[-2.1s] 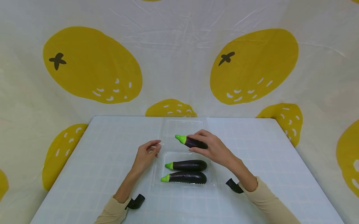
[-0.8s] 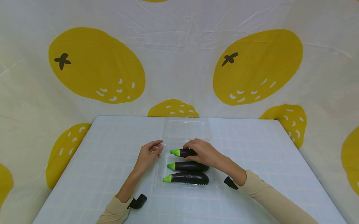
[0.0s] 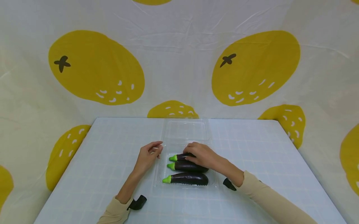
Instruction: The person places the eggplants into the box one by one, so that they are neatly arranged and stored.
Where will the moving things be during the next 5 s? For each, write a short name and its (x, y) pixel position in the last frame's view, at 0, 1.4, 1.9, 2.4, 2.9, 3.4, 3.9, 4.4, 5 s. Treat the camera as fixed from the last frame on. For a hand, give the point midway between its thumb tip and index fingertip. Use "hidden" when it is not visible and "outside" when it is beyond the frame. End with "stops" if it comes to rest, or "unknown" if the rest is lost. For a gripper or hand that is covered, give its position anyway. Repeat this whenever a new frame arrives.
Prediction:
clear plastic clamshell box lid: (186, 130) (186, 130) (186, 130) (186, 130) (186, 129) (186, 126) (186, 123) stops
left hand: (161, 146) (158, 137) (159, 133) stops
right hand: (184, 158) (209, 137) (210, 132) (210, 132) (210, 131) (210, 130) (211, 127) (212, 127) (215, 129)

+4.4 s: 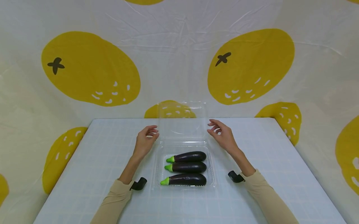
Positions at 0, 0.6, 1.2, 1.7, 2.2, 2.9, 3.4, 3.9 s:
clear plastic clamshell box lid: (182, 120) (183, 120) (183, 123) (184, 129) (184, 139) (184, 150) (184, 156) (184, 159)
left hand: (157, 131) (156, 132) (155, 135) (152, 136) (151, 143) (152, 150) (153, 155) (153, 158)
right hand: (209, 126) (211, 128) (213, 131) (214, 138) (217, 146) (216, 153) (215, 157) (215, 158)

